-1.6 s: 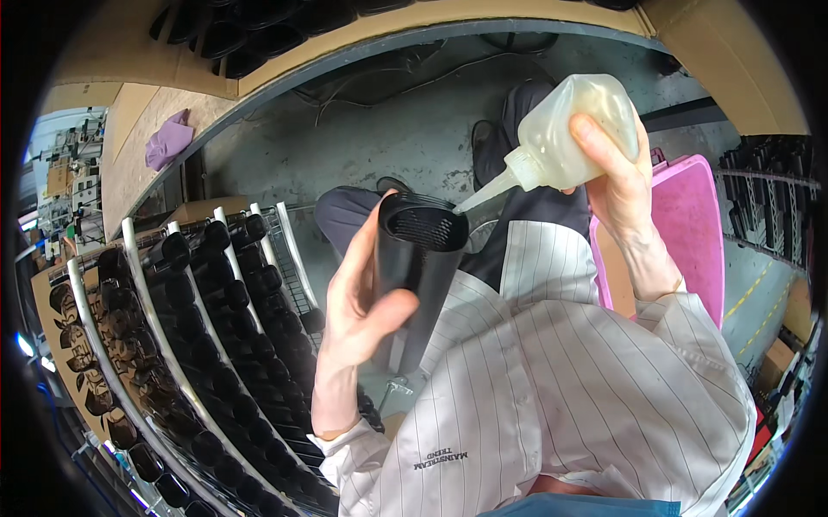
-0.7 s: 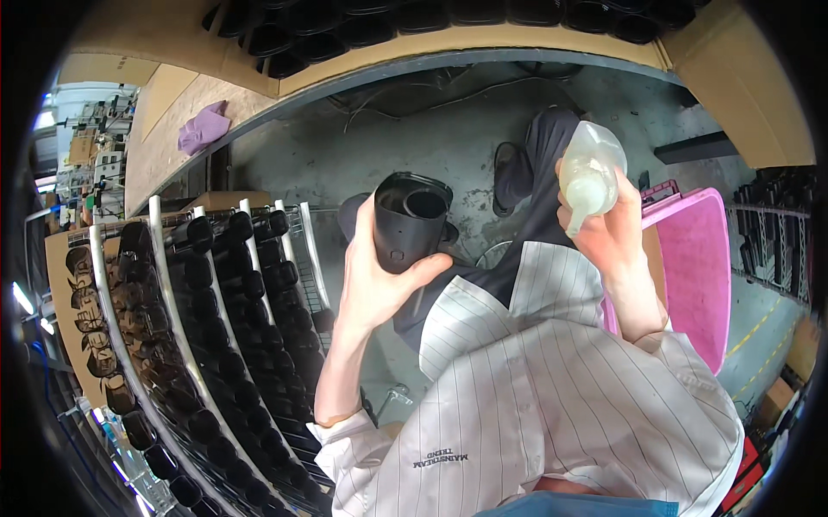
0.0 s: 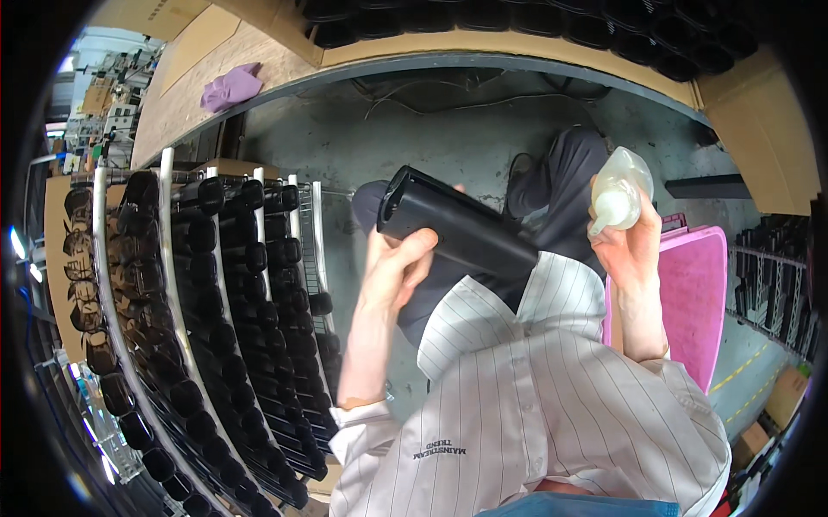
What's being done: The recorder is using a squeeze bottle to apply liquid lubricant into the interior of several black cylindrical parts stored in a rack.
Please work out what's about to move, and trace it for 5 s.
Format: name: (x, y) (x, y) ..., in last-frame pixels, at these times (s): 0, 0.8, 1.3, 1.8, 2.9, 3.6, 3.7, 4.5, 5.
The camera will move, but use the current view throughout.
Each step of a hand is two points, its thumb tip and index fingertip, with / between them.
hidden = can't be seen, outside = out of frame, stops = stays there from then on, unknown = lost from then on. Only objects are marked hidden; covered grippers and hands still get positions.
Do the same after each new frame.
black cylindrical plastic housing: (453, 226) (371, 193) (418, 262) (494, 258) (449, 208) (462, 240) (483, 259) (480, 300) (472, 286)
translucent squeeze bottle with nozzle: (620, 191) (620, 189) (586, 164) (580, 171) (591, 203) (606, 126) (590, 124) (573, 148) (621, 170)
left hand: (432, 252)/(426, 204) (392, 247)/(382, 153) (480, 261)/(441, 172) (480, 240)/(486, 179) (416, 209)/(439, 161) (412, 222)/(492, 197) (424, 239)/(517, 226) (465, 248)/(573, 272) (436, 287)/(475, 221)
right hand: (630, 183)/(602, 165) (637, 180)/(615, 164) (598, 164)/(603, 145) (590, 163)/(592, 145) (599, 192)/(594, 180) (620, 126)/(595, 106) (607, 124)/(581, 101) (584, 143)/(559, 122) (628, 160)/(626, 127)

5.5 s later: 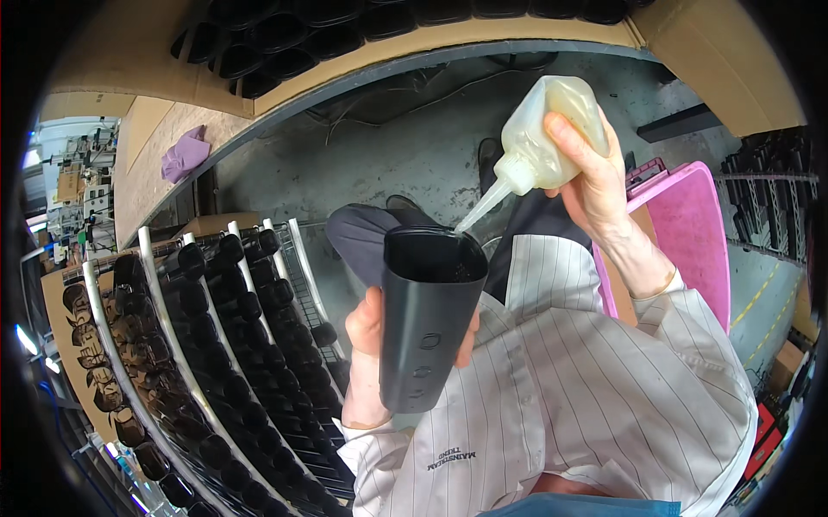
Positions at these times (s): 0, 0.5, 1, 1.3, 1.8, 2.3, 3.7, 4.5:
black cylindrical plastic housing: (427, 314) (430, 315) (433, 286) (424, 256) (397, 215) (406, 223) (401, 281) (412, 270)
translucent squeeze bottle with nozzle: (551, 134) (552, 133) (562, 148) (569, 155) (557, 180) (554, 160) (568, 141) (557, 146)
left hand: (360, 295)/(461, 253) (360, 305)/(449, 251) (438, 322)/(402, 223) (454, 291)/(386, 212) (408, 242)/(364, 198) (420, 249)/(375, 207) (365, 304)/(417, 240) (411, 277)/(406, 229)
right hand: (555, 124)/(543, 95) (555, 126)/(548, 93) (562, 136)/(570, 118) (564, 146)/(584, 130) (565, 169)/(544, 166) (554, 153)/(566, 134) (577, 131)/(551, 127) (572, 134)/(552, 133)

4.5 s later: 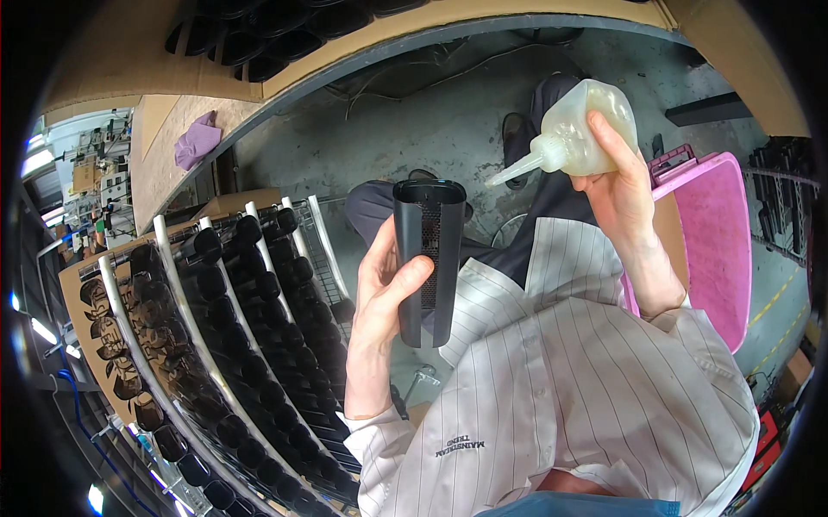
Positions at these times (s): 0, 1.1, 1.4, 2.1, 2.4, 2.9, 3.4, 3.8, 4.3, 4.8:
black cylindrical plastic housing: (428, 256) (453, 291) (448, 291) (441, 281) (450, 267) (455, 271) (443, 294) (443, 264) (428, 269) (435, 288)
translucent squeeze bottle with nozzle: (585, 131) (556, 123) (551, 126) (579, 145) (594, 158) (572, 128) (584, 151) (598, 153) (589, 119) (557, 109)
left hand: (427, 264)/(423, 212) (397, 299)/(480, 247) (391, 298)/(484, 246) (418, 299)/(454, 236) (451, 294)/(440, 224) (454, 295)/(459, 224) (401, 300)/(462, 252) (454, 297)/(431, 222) (422, 292)/(421, 222) (393, 300)/(455, 236)
right hand: (601, 119)/(580, 115) (559, 114)/(552, 90) (553, 115)/(551, 89) (576, 140)/(603, 107) (586, 153)/(616, 122) (579, 118)/(581, 93) (577, 143)/(604, 108) (610, 141)/(610, 112) (606, 105)/(573, 94) (569, 104)/(550, 80)

